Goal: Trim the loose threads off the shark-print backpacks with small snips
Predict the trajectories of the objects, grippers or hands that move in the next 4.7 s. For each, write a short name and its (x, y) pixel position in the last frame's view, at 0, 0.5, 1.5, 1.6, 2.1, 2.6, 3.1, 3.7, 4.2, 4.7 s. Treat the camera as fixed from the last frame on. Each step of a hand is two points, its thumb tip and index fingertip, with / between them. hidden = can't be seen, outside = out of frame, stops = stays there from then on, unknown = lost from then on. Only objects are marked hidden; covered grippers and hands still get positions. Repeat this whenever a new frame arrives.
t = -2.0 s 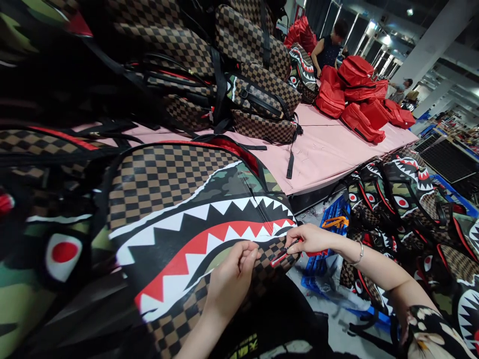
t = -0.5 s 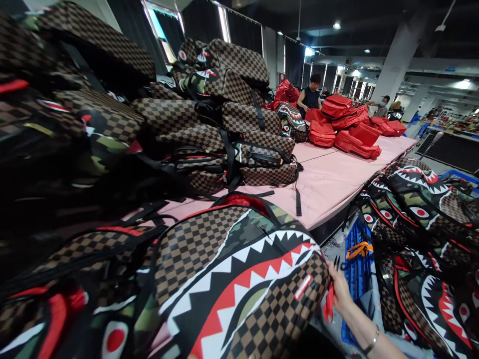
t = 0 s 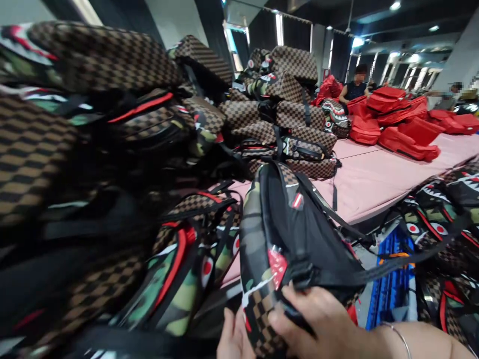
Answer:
small red-handled thread snips: (296, 317) (300, 313) (271, 304) (272, 304) (273, 322) (278, 313) (275, 320) (264, 275) (270, 254) (261, 288)
left hand: (240, 308)/(255, 292) (260, 318)/(259, 303) (252, 325)/(250, 323) (249, 327)/(250, 328) (244, 332)/(247, 334) (244, 348)/(233, 338) (265, 346)/(241, 341) (274, 322)/(247, 311) (253, 299)/(254, 287) (253, 304)/(255, 296)
right hand: (291, 336)/(274, 316) (297, 318)/(293, 326) (255, 310)/(264, 318) (262, 308)/(261, 311) (276, 333)/(276, 322) (277, 323)/(277, 313) (274, 331)/(276, 320) (252, 289)/(253, 286) (260, 262)/(262, 253) (269, 283)/(265, 282)

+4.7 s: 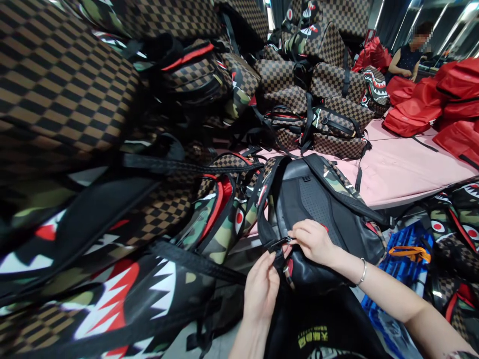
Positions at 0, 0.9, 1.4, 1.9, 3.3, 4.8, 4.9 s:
small red-handled thread snips: (284, 242) (289, 245) (298, 235) (310, 245) (315, 261) (331, 255) (327, 250)
right hand: (292, 240)/(288, 239) (292, 245)/(289, 245) (289, 235)/(297, 240) (304, 250)/(302, 242) (309, 267)/(304, 259) (326, 251)/(321, 250) (322, 237)/(316, 239)

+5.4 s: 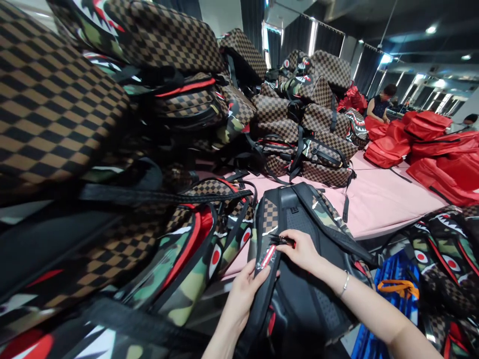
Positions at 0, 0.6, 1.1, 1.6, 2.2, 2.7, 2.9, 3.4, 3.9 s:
checkered and camo shark-print backpack: (303, 261) (289, 262) (285, 258) (284, 252) (279, 252) (287, 258) (288, 261) (293, 262) (293, 265)
small red-handled thread snips: (283, 241) (277, 234) (271, 237) (265, 241) (256, 250) (274, 250) (276, 249) (285, 260) (299, 257)
left hand: (273, 267)/(271, 259) (259, 270)/(261, 256) (255, 269)/(259, 255) (255, 270)/(263, 256) (252, 264)/(257, 245) (266, 268)/(265, 250) (270, 267)/(266, 251) (281, 274)/(276, 256) (269, 268)/(262, 254)
right hand: (278, 247)/(277, 242) (281, 233)/(280, 230) (275, 236)/(275, 233) (268, 238)/(269, 236) (260, 249)/(258, 247) (276, 245)/(267, 246) (284, 242)/(275, 246) (294, 260)/(283, 261) (281, 258)/(282, 256)

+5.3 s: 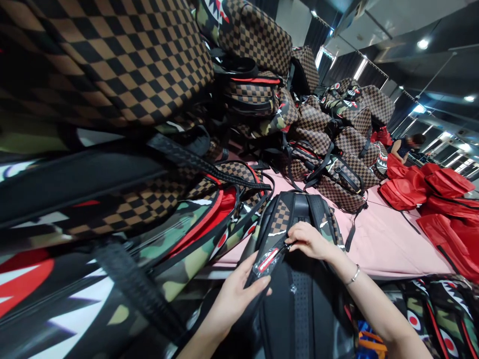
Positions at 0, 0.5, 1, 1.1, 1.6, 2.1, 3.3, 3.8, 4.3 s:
small red-handled thread snips: (283, 250) (276, 257) (301, 253) (294, 259) (294, 254) (294, 264) (291, 277) (297, 283) (297, 279)
left hand: (271, 275)/(266, 251) (275, 277)/(268, 251) (273, 275)/(270, 251) (273, 274)/(273, 257) (272, 267)/(272, 274) (262, 281)/(266, 270) (284, 281)/(280, 273) stops
right hand: (288, 251)/(287, 247) (280, 258)/(278, 258) (292, 248)/(292, 245) (284, 252)/(284, 259) (285, 250)/(288, 262) (287, 262)/(288, 262) (298, 291)/(294, 277) (299, 292)/(296, 278) (296, 285)/(294, 278)

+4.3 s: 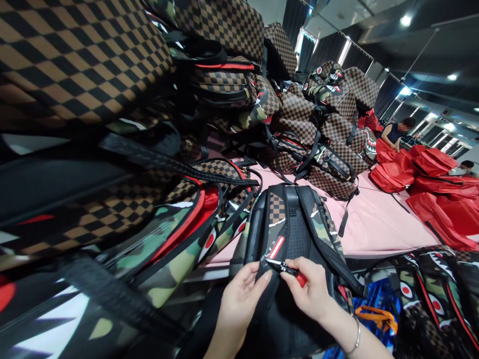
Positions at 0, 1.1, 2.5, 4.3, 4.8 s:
small red-handled thread snips: (288, 269) (291, 248) (287, 227) (367, 298) (321, 342)
left hand: (273, 273)/(270, 265) (267, 245)/(268, 248) (273, 243)/(270, 248) unknown
right hand: (287, 275)/(285, 269) (285, 251)/(288, 250) (279, 244)/(280, 240) (359, 300)/(355, 301) (305, 355)/(310, 345)

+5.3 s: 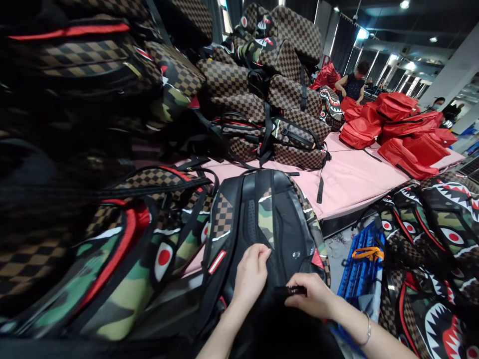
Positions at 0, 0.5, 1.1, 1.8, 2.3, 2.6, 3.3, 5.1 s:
checkered and camo shark-print backpack: (263, 249) (263, 246) (262, 248) (260, 250) (259, 251) (259, 252) (261, 252) (269, 234)
small red-handled thread snips: (295, 291) (289, 248) (323, 287) (322, 272) (335, 269) (332, 276) (324, 279) (307, 295)
left hand: (266, 251)/(268, 258) (271, 250)/(272, 255) (292, 279)/(292, 274) (312, 300)/(311, 286) (316, 294)/(316, 285) (306, 288)/(308, 293) (306, 284)/(305, 294) (310, 265)/(300, 274)
right hand: (287, 300)/(289, 294) (291, 252)/(291, 252) (315, 306)/(312, 290) (313, 277)/(311, 274) (336, 275)/(332, 266) (337, 281)/(334, 275) (329, 284)/(328, 278) (312, 287)/(311, 295)

